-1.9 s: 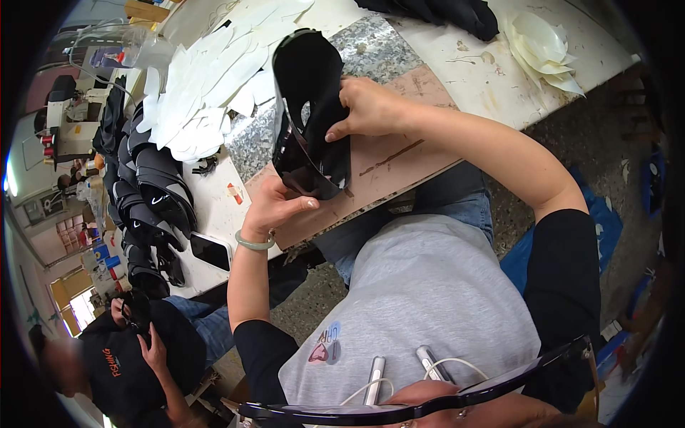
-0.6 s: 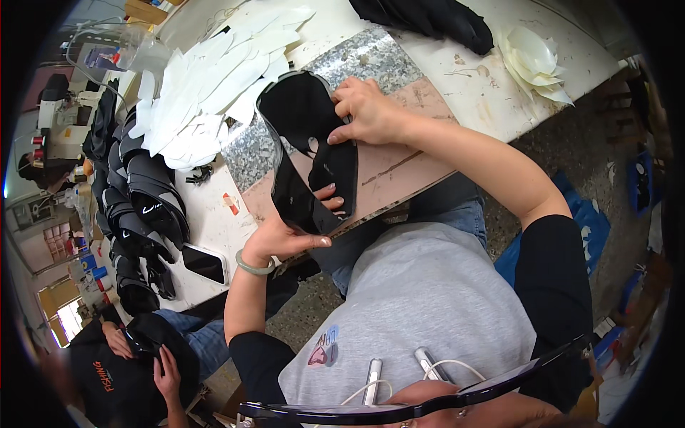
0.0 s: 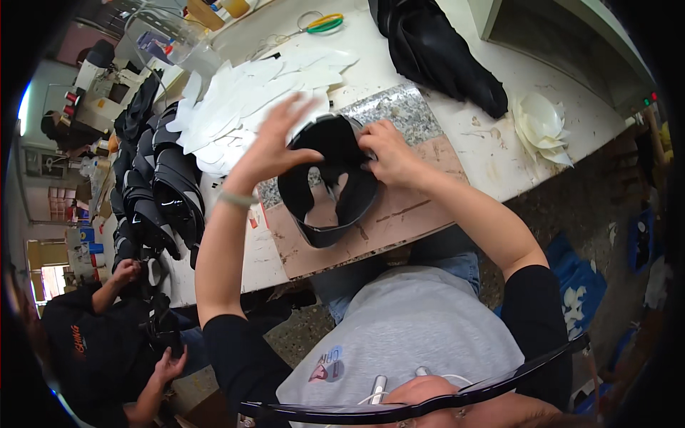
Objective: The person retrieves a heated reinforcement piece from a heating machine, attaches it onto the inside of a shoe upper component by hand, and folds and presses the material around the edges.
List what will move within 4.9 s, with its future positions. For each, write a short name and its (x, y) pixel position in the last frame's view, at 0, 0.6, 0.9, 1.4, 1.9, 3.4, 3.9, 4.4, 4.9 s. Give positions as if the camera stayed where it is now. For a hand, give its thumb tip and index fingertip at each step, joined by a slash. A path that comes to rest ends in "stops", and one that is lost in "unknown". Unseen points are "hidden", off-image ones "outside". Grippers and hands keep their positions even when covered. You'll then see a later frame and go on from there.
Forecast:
black shoe upper: (327, 177) (378, 228) (383, 227) (384, 224) (383, 225) (405, 126) (384, 158) (380, 156) (387, 158)
left hand: (311, 152)/(310, 102) (347, 199)/(361, 178) (342, 202)/(361, 188) (347, 185)/(345, 177) (364, 224)/(374, 191) (395, 188)/(385, 176) (379, 204)/(371, 185) (354, 182)/(368, 172) (377, 200)/(383, 187)
right hand: (369, 164)/(362, 149) (395, 210)/(394, 202) (399, 210)/(399, 200) (406, 199)/(394, 180) (430, 235)/(406, 199) (415, 191)/(409, 162) (413, 200)/(400, 183) (401, 214)/(412, 195) (403, 212)/(395, 200)

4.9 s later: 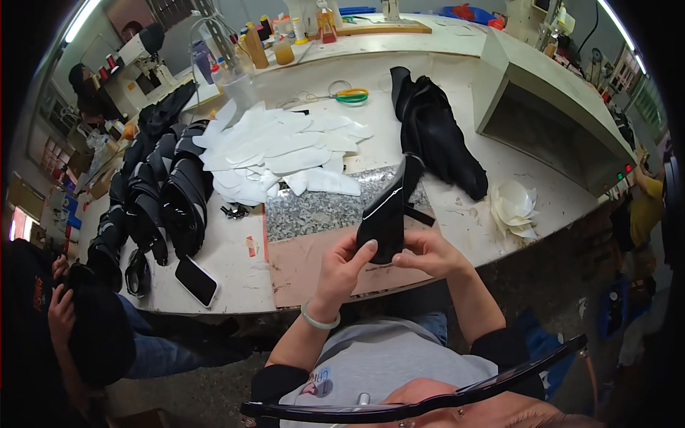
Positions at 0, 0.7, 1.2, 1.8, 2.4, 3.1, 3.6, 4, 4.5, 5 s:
black shoe upper: (386, 214) (407, 229) (404, 231) (343, 211) (359, 217) (381, 249) (368, 256) (341, 204) (352, 200) (353, 232)
left hand: (373, 245)/(378, 237) (401, 261)/(403, 258) (408, 262)/(411, 265) (371, 248)/(380, 248) (373, 235)/(371, 231) (339, 252)/(354, 235) (345, 240)/(357, 238) (332, 221)/(337, 203) (351, 229)/(351, 212) (346, 226)/(348, 214)
right hand: (393, 258)/(386, 248) (416, 257)/(418, 263) (415, 273)/(419, 277) (395, 241)/(407, 223) (386, 236)/(392, 227) (432, 229)/(414, 224) (390, 231)/(381, 229) (397, 205)/(400, 198) (371, 192)/(388, 180) (369, 233)/(365, 196)

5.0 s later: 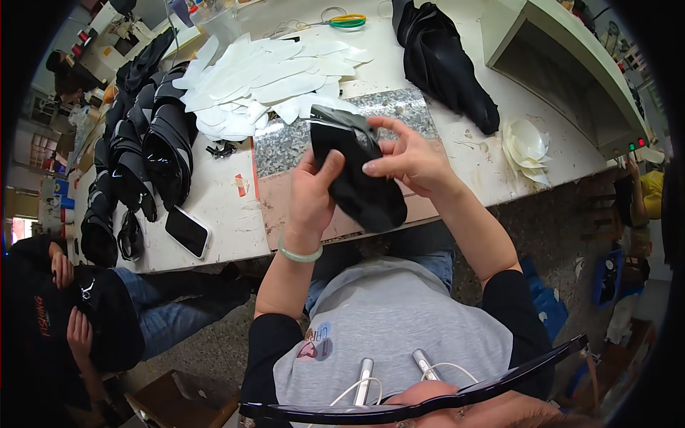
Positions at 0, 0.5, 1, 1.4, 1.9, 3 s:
black shoe upper: (354, 166) (329, 147) (342, 151) (354, 150) (346, 151) (282, 199)
left hand: (346, 159)/(348, 145) (347, 173)/(355, 156) (347, 163)/(349, 149) (357, 162)/(361, 149) (356, 192)/(360, 164) (259, 224)/(290, 193)
right hand: (373, 167)/(367, 126) (375, 182)/(381, 164) (383, 179)/(387, 170) (394, 174)/(389, 160) (388, 169)/(383, 167) (324, 222)/(326, 211)

